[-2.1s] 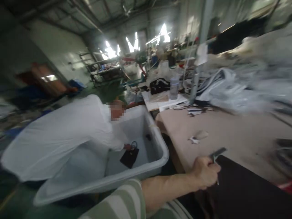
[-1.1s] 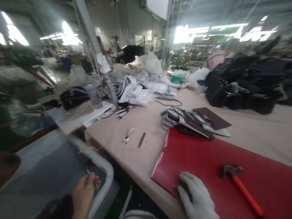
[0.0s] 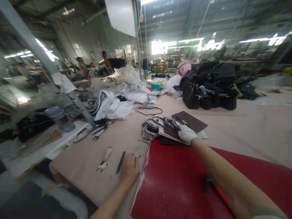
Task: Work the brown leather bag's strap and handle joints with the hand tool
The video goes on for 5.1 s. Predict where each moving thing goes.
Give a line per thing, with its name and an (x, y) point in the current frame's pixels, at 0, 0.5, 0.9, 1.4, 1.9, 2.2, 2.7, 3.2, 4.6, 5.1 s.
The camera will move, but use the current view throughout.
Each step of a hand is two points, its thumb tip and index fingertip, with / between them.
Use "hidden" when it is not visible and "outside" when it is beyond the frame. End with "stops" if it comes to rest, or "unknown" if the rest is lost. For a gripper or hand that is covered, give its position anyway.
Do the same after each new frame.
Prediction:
brown leather bag panel with handle and clasp: (189, 122) (175, 135) (167, 179) (167, 180) (169, 180) (170, 179) (168, 180) (169, 180) (168, 179) (169, 198)
white tape-wrapped pronged punch tool: (105, 159) (105, 159) (105, 159) (105, 159) (105, 159) (105, 152) (107, 156) (136, 169) (135, 178) (131, 192)
left hand: (135, 160)/(136, 160) (135, 160)/(136, 160) (134, 160)/(135, 162) (136, 158)/(134, 159) (121, 160)/(119, 159) (106, 152)/(105, 154) (111, 160)/(105, 160) (143, 175)/(142, 172) (141, 185)/(143, 182) (137, 198)/(140, 195)
right hand: (179, 128)/(177, 125) (188, 165)/(183, 160) outside outside (161, 199)/(160, 181) (163, 199)/(161, 181) (163, 198)/(161, 181) (163, 201)/(160, 184) (162, 204)/(159, 186) outside

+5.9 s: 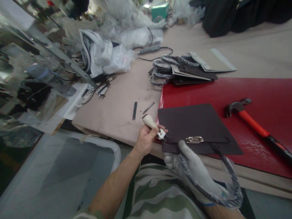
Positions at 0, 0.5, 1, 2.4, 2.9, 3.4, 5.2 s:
brown leather bag panel with handle and clasp: (196, 129) (196, 126) (198, 125) (194, 127) (196, 127) (196, 129) (188, 111)
white tape-wrapped pronged punch tool: (153, 125) (153, 123) (154, 126) (156, 128) (157, 127) (158, 124) (169, 121)
left hand: (160, 127)/(161, 127) (160, 126)/(161, 124) (161, 130)/(160, 127) (165, 133)/(165, 131) (168, 132)/(167, 130) (167, 128)/(165, 126) (173, 127)/(172, 123)
right hand: (176, 140)/(167, 149) (177, 143)/(172, 135) (176, 144)/(171, 134) (179, 150)/(174, 136) (178, 146)/(174, 135) (182, 141)/(179, 159) (228, 155)/(226, 157)

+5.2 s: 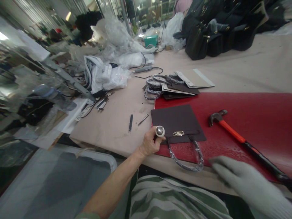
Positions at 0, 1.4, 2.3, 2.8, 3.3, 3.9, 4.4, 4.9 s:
brown leather bag panel with handle and clasp: (177, 123) (177, 123) (173, 123) (178, 123) (172, 128) (172, 131) (171, 130) (170, 129)
white tape-wrapped pronged punch tool: (160, 131) (162, 133) (158, 135) (153, 131) (176, 122) (173, 125) stops
claw hammer with red and black handle: (242, 141) (193, 140) (233, 143) stops
left hand: (163, 137)/(162, 134) (164, 137)/(165, 134) (163, 137)/(163, 132) (159, 133)/(159, 131) (186, 126)/(184, 124) (180, 130)/(181, 129) stops
right hand: (211, 161)/(211, 163) (197, 150)/(201, 147) (194, 132)/(198, 130) (198, 134)/(195, 134) (189, 142)/(186, 141) (191, 142)/(184, 141) (187, 141)/(181, 138) (189, 144)/(182, 138)

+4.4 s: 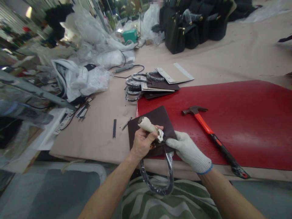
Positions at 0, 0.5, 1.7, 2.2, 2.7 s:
brown leather bag panel with handle and clasp: (153, 130) (152, 130) (150, 130) (148, 128) (144, 125)
right hand: (165, 142)/(162, 138) (167, 146)/(162, 139) (167, 147)/(167, 147) (164, 144)/(164, 143) (164, 141)/(164, 144)

